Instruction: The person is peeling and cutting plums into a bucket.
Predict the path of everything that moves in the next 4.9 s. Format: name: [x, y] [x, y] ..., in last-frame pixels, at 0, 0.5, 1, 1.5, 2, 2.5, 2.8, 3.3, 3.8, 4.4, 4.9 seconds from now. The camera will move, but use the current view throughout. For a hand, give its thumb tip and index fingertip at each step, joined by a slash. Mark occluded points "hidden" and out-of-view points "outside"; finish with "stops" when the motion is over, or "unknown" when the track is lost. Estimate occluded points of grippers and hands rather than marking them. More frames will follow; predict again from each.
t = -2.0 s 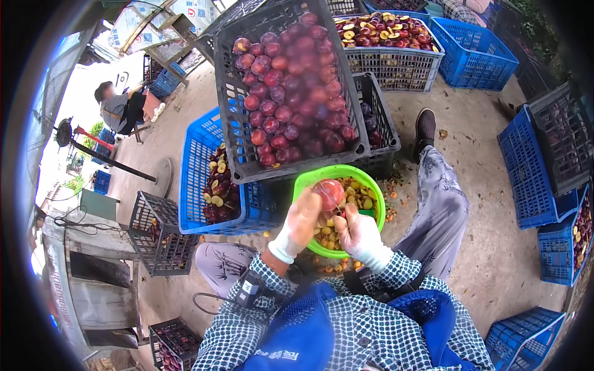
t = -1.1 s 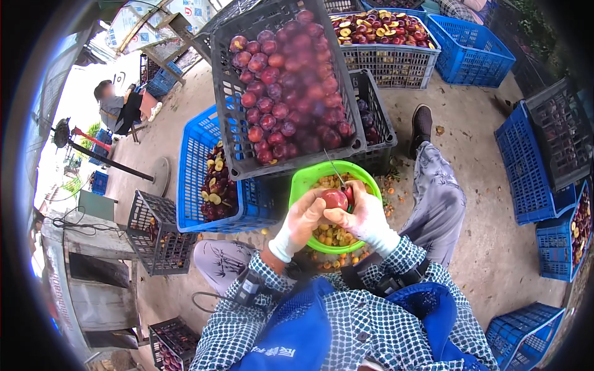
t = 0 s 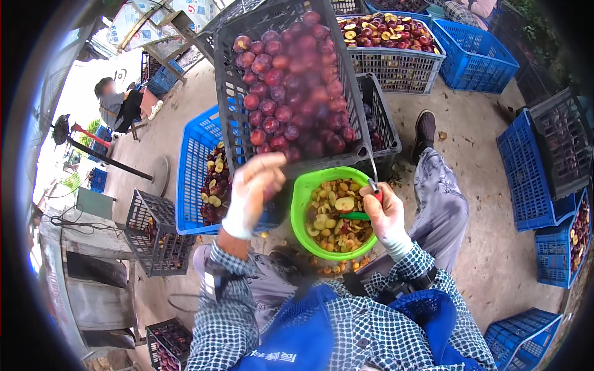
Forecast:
red-handled curved knife: [374, 180] [377, 173] [346, 191] [343, 194] [341, 202] [336, 207] [340, 212] [338, 209] [342, 210] [349, 206] [356, 193]
dark purple plum: hidden hidden [319, 190] [329, 198] [325, 192] [331, 196] [331, 197] [333, 194] [334, 194] [319, 190] [343, 210]
red plum: hidden hidden [311, 216] [320, 226] [308, 218] [316, 220] [317, 222] [319, 225] [321, 226] [311, 221] [329, 237]
left hand: [281, 172]/[289, 163] [323, 143]/[312, 140] [297, 178]/[329, 185] [322, 200]/[332, 185] [316, 198]/[324, 175] [317, 192]/[333, 185] [325, 199]/[331, 182] [321, 194]/[340, 187] [321, 195]/[331, 183] [314, 193]/[330, 188] [331, 207]/[340, 194]
right hand: [361, 199]/[360, 191] [369, 190]/[362, 183] [346, 208]/[344, 206] [343, 210]/[343, 215] [346, 216]/[351, 216] [335, 220]/[342, 216] [336, 222]/[344, 216] [339, 218]/[344, 210] [336, 221]/[344, 215] [335, 225]/[348, 208] [333, 217]/[339, 200]

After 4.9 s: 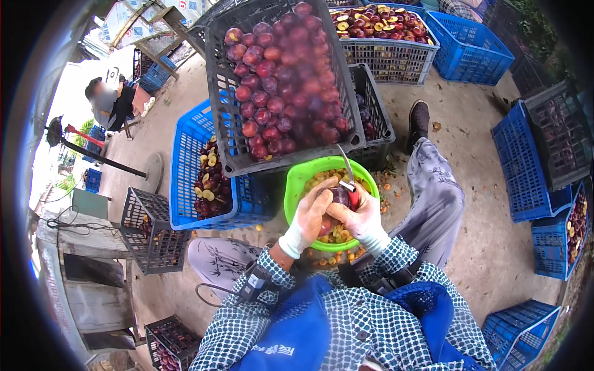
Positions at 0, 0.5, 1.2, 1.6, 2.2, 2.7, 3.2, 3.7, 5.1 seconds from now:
red-handled curved knife: [350, 181] [348, 184] [375, 165] [393, 160] [358, 172] [337, 191] [338, 197] [333, 197] [338, 203]
reddish-purple plum: hidden hidden hidden hidden [324, 177] [324, 197] [325, 193] [321, 185] [331, 185]
left hand: [325, 195]/[334, 182] [324, 205]/[323, 180] [153, 175]/[139, 178] [283, 123]/[274, 113] [315, 178]/[328, 158] [307, 187]/[332, 183] [315, 183]/[331, 172] [314, 187]/[319, 166] [325, 189]/[327, 174]
right hand: [328, 205]/[333, 188] [332, 204]/[330, 198] [370, 182]/[360, 168] [385, 173]/[373, 166] [358, 191]/[348, 186] [338, 205]/[340, 200] [345, 202]/[341, 218] [334, 211]/[341, 208] [330, 211]/[339, 203]

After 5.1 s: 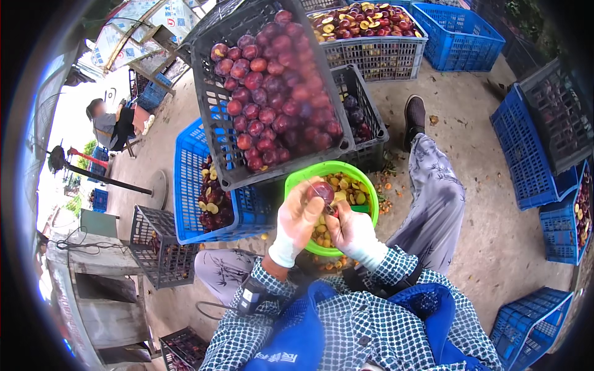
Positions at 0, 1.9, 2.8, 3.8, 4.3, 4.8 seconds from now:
red-handled curved knife: [331, 210] [352, 178] [355, 175] [338, 182] [328, 195] [321, 202]
reddish-purple plum: [321, 194] [332, 210] hidden hidden hidden hidden
deep red plum: hidden hidden hidden [316, 203] [307, 193] [311, 201]
left hand: [314, 198]/[317, 182] [305, 201]/[330, 206] [264, 159]/[261, 146] [292, 186]/[321, 182] [283, 186]/[316, 184] [290, 192]/[322, 195]
right hand: [324, 219]/[333, 210] [355, 194]/[339, 191] [345, 194]/[341, 188] [331, 203]/[326, 191] [331, 208]/[332, 203] [323, 215]/[328, 213]

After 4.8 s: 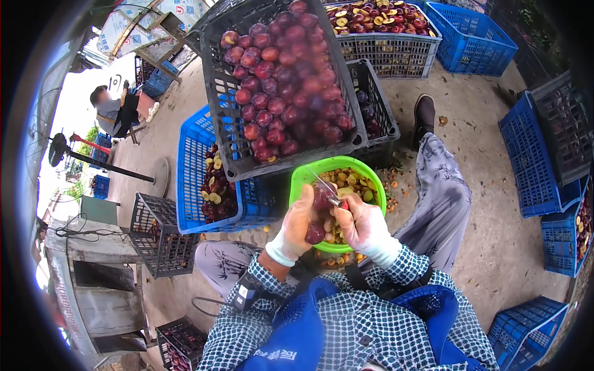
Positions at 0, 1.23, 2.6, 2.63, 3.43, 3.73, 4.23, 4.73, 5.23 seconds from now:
red-handled curved knife: [332, 197] [335, 195] [342, 200] [351, 193] [339, 198] [317, 243] [353, 180] [392, 125] [358, 83]
deep red plum: [322, 196] [327, 186] [318, 188] [319, 187] [336, 213] [329, 240] [335, 204] hidden hidden
small dark plum: [314, 233] [316, 223] hidden hidden [313, 251] [312, 262] [310, 251] hidden hidden
left hand: [301, 185]/[334, 190] [317, 187]/[328, 175] [319, 196]/[321, 183] [320, 196]/[323, 183] [318, 202]/[338, 212] [320, 210]/[337, 222] [308, 197]/[341, 210] [185, 152]/[181, 146] [255, 17]/outside
right hand: [334, 211]/[339, 209] [335, 208]/[338, 206] [327, 213]/[338, 204] [329, 212]/[344, 199] [330, 223]/[338, 198] [326, 243]/[323, 227] [344, 213]/[334, 198] [373, 138]/[385, 132] [349, 104]/[361, 94]

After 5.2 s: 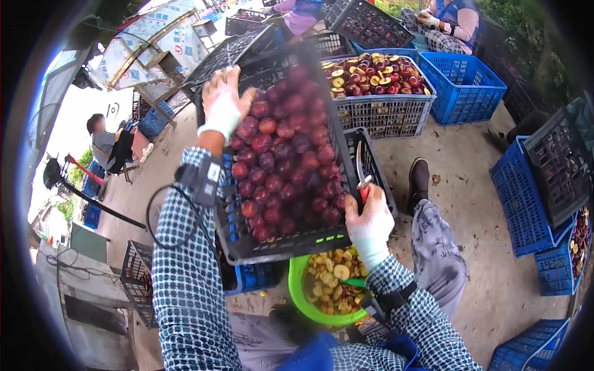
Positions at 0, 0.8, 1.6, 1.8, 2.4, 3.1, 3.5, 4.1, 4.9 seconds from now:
red-handled curved knife: [362, 176] [361, 208] [386, 204] [404, 217] [421, 258] [407, 262] [373, 282] [355, 277] [316, 336]
black crate of whole plums: [278, 153] [299, 138] [298, 166] [289, 183] [269, 190] stops
purple plum: hidden hidden hidden hidden hidden hidden [303, 316] [284, 310] [303, 355]
left hand: [255, 89]/[240, 66] [245, 58]/[240, 55] [311, 208]/[306, 190] [322, 243]/[320, 218] [260, 294]/[258, 291] [275, 311]/[272, 309] [284, 322]/[282, 316] [285, 300]/[295, 307] [285, 343]/[309, 326]
right hand: [353, 199]/[365, 189] [353, 217]/[359, 206] [375, 211]/[381, 203] [387, 227]/[389, 220] [409, 262]/[400, 257] [418, 245]/[401, 241] [377, 257]/[361, 250] [353, 275]/[347, 279] [323, 351]/[327, 339]

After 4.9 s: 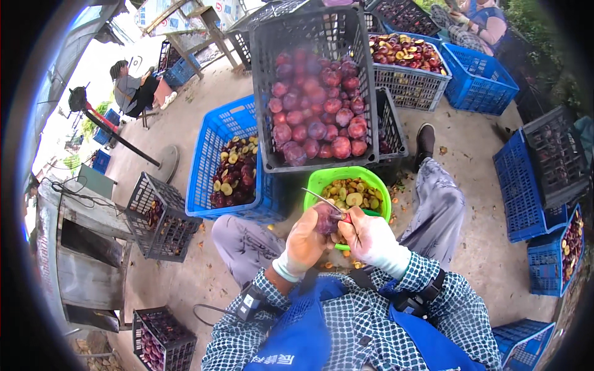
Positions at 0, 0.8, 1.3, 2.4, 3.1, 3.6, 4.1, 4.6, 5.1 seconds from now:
red-handled curved knife: [335, 211] [339, 223] [355, 215] [337, 208] [350, 192] [350, 184] [349, 202] [365, 182] [347, 210]
purple plum: [325, 218] [324, 214] [350, 204] [325, 201] [348, 204] [346, 199] hidden hidden hidden
left hand: [308, 211]/[330, 202] [309, 211]/[327, 188] [328, 198]/[350, 182] [332, 210]/[320, 181] [338, 188]/[352, 199] [335, 185]/[352, 197] [328, 195]/[346, 202] [337, 191]/[339, 194] [335, 195]/[348, 205]
right hand: [340, 226]/[344, 218] [341, 238]/[348, 228] [351, 227]/[358, 215] [336, 224]/[337, 219] [339, 212]/[344, 189] [339, 207]/[344, 190] [333, 207]/[344, 198] [346, 191]/[346, 188] [337, 211]/[344, 205]

